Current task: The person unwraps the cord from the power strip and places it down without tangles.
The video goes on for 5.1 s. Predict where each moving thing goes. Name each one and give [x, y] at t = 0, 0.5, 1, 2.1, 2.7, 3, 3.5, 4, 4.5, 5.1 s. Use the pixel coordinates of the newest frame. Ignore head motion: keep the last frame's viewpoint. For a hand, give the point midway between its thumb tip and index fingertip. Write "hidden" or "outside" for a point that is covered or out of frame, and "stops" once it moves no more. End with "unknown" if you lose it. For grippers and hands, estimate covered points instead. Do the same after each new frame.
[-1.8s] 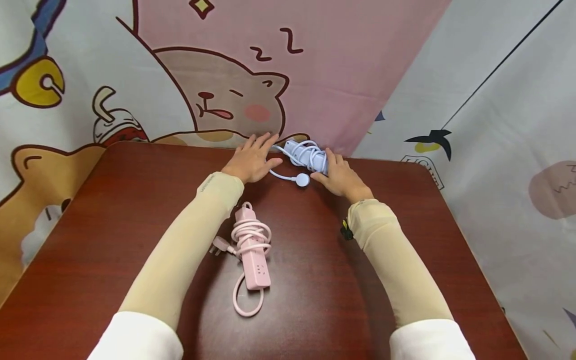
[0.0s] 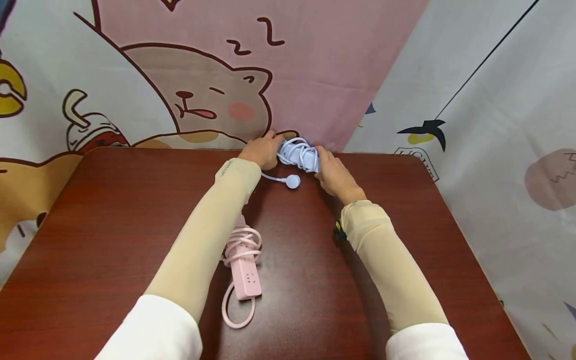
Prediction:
light blue power strip with cord: [298, 155] [299, 161] [295, 156] [280, 163] [276, 163] [273, 163] [275, 164] [281, 168] [277, 178] [283, 170]
left hand: [286, 146] [283, 151] [283, 149] [257, 158] [249, 158] [245, 158] [246, 159] [221, 140] [239, 149] [235, 149]
right hand: [323, 160] [322, 163] [321, 160] [310, 166] [304, 165] [308, 165] [308, 166] [315, 167] [312, 173] [318, 168]

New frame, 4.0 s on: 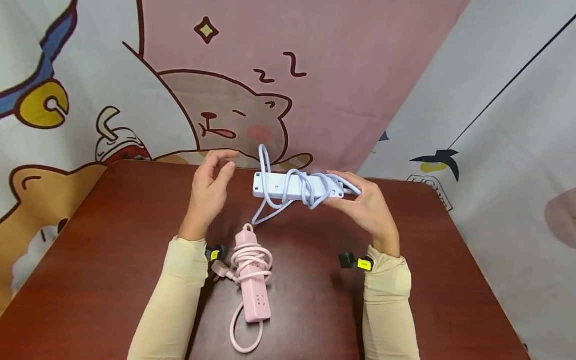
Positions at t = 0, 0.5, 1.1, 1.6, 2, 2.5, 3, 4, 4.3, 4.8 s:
light blue power strip with cord: [298, 187] [294, 196] [300, 189] [310, 178] [311, 177] [312, 176] [313, 178] [310, 189] [309, 190] [308, 195]
left hand: [243, 159] [260, 168] [256, 167] [256, 173] [258, 183] [255, 189] [252, 189] [244, 177] [238, 173] [235, 168]
right hand: [331, 188] [328, 194] [335, 189] [343, 182] [344, 181] [346, 180] [347, 182] [343, 188] [342, 190] [340, 193]

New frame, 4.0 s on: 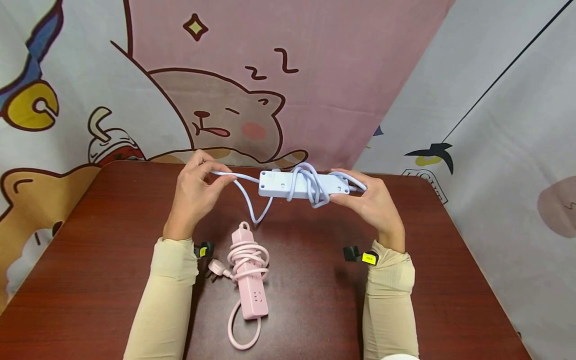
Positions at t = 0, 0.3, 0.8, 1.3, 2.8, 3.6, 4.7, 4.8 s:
light blue power strip with cord: [304, 186] [303, 187] [302, 192] [303, 194] [311, 180] [316, 172] stops
left hand: [238, 176] [232, 172] [228, 167] [222, 164] [221, 165] stops
right hand: [337, 184] [336, 186] [334, 189] [333, 190] [340, 181] [346, 176] stops

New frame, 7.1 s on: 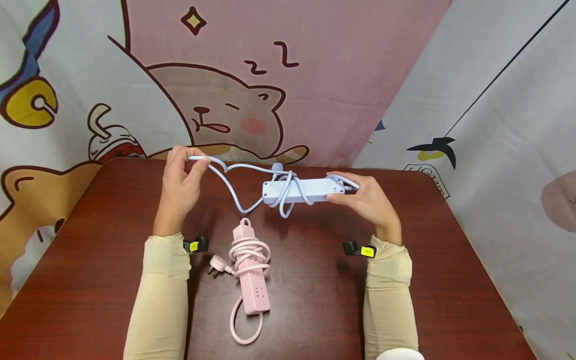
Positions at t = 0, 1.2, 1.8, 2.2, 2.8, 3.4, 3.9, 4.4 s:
light blue power strip with cord: [303, 191] [313, 182] [313, 181] [313, 181] [309, 185] [295, 197] stops
left hand: [212, 157] [205, 162] [200, 164] [201, 162] [249, 166] [286, 185] [287, 191] [283, 189]
right hand: [334, 186] [345, 181] [345, 180] [346, 179] [344, 183] [328, 189] stops

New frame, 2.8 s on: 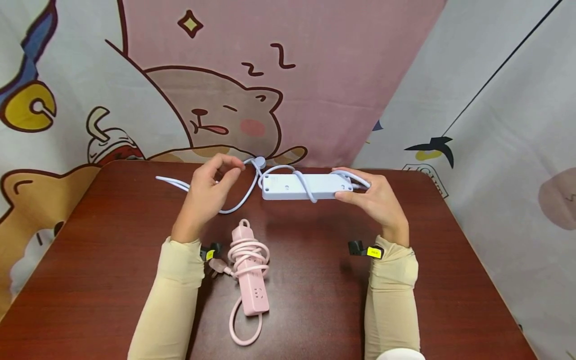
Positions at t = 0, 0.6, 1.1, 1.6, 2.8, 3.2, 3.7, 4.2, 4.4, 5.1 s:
light blue power strip with cord: [307, 186] [293, 198] [293, 199] [293, 199] [307, 174] [308, 173] [309, 171] [309, 174] [309, 177] [304, 193]
left hand: [247, 167] [284, 185] [284, 191] [281, 190] [268, 181] [266, 181] [263, 181] [255, 178] [253, 176] [245, 170]
right hand: [341, 183] [325, 190] [325, 192] [325, 192] [340, 174] [342, 173] [343, 172] [345, 174] [346, 176] [339, 186]

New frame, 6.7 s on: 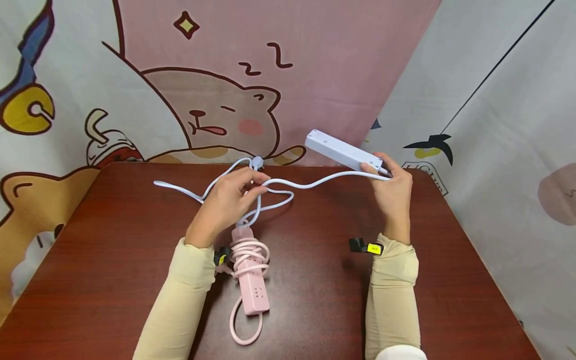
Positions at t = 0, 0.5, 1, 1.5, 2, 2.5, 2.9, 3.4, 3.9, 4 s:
light blue power strip with cord: [343, 153] [350, 159] [372, 177] [354, 183] [345, 188] stops
pink power strip with cord: [250, 268] [250, 268] [250, 268] [250, 268] [250, 268] [250, 268] [250, 268] [245, 269] [256, 256] [258, 255]
left hand: [273, 186] [269, 185] [257, 181] [252, 179] [247, 184] [239, 213] [244, 222] [249, 227] stops
right hand: [374, 159] [379, 164] [400, 178] [380, 186] [376, 197] [350, 200] [278, 286] [255, 296] [277, 279] [281, 276]

